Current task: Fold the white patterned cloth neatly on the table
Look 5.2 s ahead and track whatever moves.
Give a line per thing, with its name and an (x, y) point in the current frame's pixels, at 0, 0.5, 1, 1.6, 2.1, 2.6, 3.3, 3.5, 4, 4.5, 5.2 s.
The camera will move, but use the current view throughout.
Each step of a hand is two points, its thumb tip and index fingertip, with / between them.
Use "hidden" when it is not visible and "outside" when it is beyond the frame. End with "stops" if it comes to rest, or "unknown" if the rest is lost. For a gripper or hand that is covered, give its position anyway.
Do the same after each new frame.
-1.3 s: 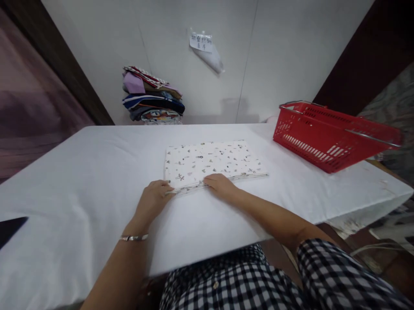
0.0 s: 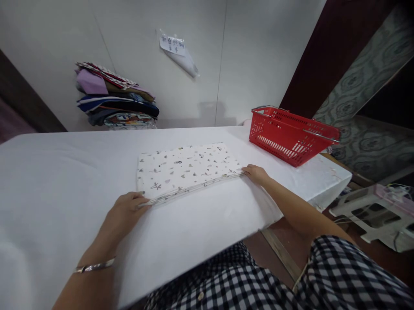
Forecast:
left hand: (147, 204)/(148, 203) (148, 204)/(149, 203) (146, 199)/(146, 204) (138, 202)/(140, 203) (138, 205)/(141, 202) (137, 207)/(141, 203) (137, 210)/(141, 204) (137, 211)/(141, 204) (138, 211)/(141, 204) (138, 209)/(142, 204) (134, 205)/(137, 204)

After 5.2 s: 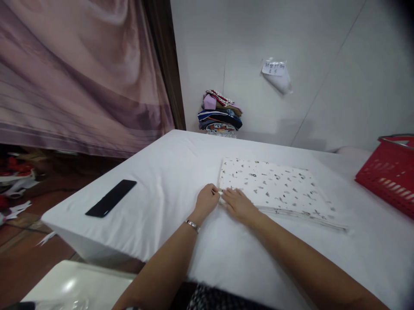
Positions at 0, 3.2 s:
left hand: (215, 195)/(217, 195) (229, 175)/(220, 179)

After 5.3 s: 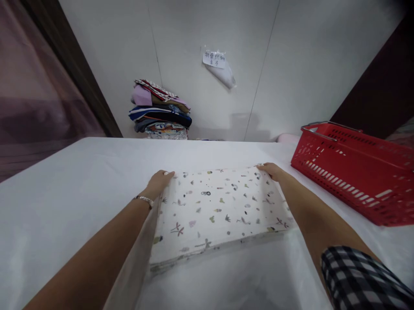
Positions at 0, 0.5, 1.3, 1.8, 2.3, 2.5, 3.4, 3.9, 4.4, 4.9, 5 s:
white patterned cloth: (223, 205) (219, 205) (222, 202) (226, 201) (223, 210) (219, 211) stops
left hand: (175, 173)/(170, 176) (174, 176)/(171, 175) (175, 177)/(172, 178) (162, 193)/(165, 190) (160, 221)/(165, 221) (159, 223)/(165, 226) (160, 230)/(168, 228) (159, 226)/(163, 229) (160, 225)/(165, 226) stops

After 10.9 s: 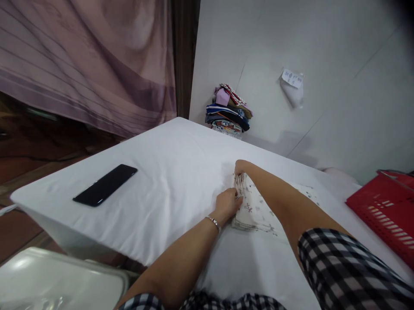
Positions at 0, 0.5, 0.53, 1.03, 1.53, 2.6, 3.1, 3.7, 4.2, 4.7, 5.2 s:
right hand: (238, 177)/(237, 173) (236, 171)/(236, 171) (236, 171)/(236, 172) (236, 165)/(236, 167) (238, 172)/(239, 170) (236, 172)/(237, 172) (235, 172)/(237, 169) (237, 169)/(235, 170) stops

